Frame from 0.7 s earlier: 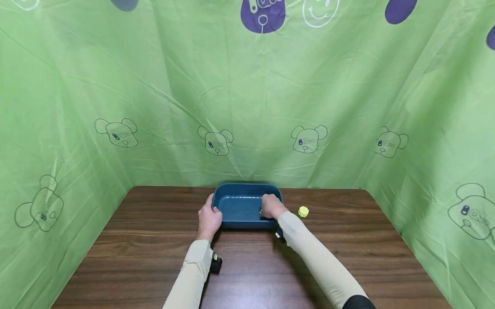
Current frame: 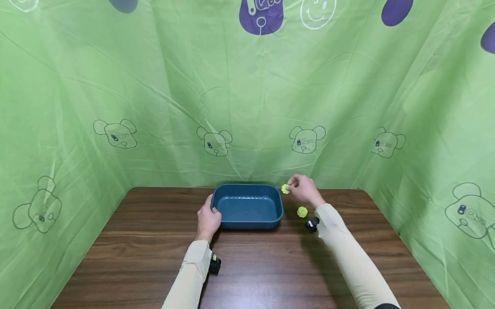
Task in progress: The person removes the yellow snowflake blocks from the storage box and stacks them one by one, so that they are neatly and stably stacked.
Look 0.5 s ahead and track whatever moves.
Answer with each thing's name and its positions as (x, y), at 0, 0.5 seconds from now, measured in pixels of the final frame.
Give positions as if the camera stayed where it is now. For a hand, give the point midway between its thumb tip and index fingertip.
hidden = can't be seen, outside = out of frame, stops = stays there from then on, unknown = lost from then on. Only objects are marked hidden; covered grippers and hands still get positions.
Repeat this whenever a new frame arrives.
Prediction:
yellow snowflake block: (285, 189) (304, 202)
right hand: (287, 188) (306, 200)

